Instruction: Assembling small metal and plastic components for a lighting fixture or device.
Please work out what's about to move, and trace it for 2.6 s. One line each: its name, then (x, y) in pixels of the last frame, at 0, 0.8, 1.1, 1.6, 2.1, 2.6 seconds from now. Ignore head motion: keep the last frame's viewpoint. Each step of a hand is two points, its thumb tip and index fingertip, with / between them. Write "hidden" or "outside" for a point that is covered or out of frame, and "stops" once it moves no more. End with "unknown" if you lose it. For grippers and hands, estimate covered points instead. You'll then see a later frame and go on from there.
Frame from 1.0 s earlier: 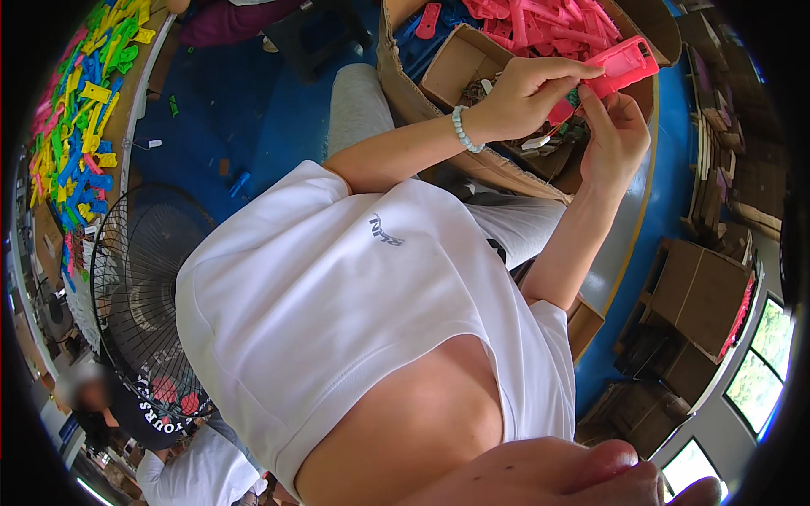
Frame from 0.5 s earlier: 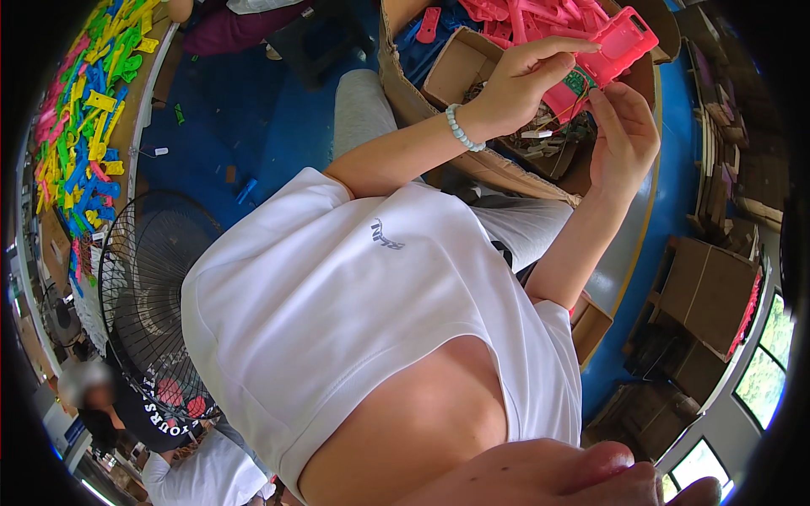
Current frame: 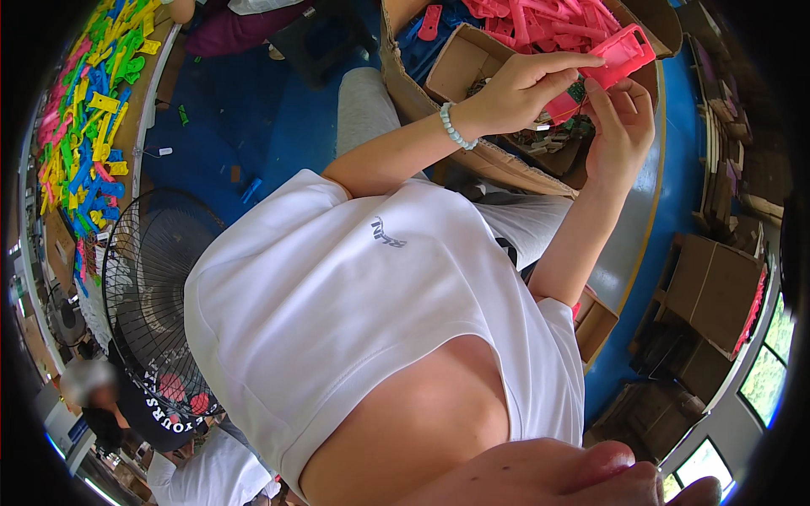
pink plastic casing: (599, 73) (589, 75) (592, 85) (586, 81) (574, 74) (580, 55)
green circuit board with wires and white tab: (577, 91) (570, 86) (570, 92) (562, 93) (554, 86) (577, 65)
left hand: (571, 81)/(594, 62) (564, 87)/(570, 67) (562, 85)/(569, 72) (561, 77)/(563, 70) (559, 61)/(567, 51) (566, 36)/(585, 32)
right hand: (592, 84)/(611, 80) (586, 82)/(624, 86) (583, 86)/(614, 98) (572, 83)/(608, 90) (569, 77)/(592, 85) (543, 125)/(542, 112)

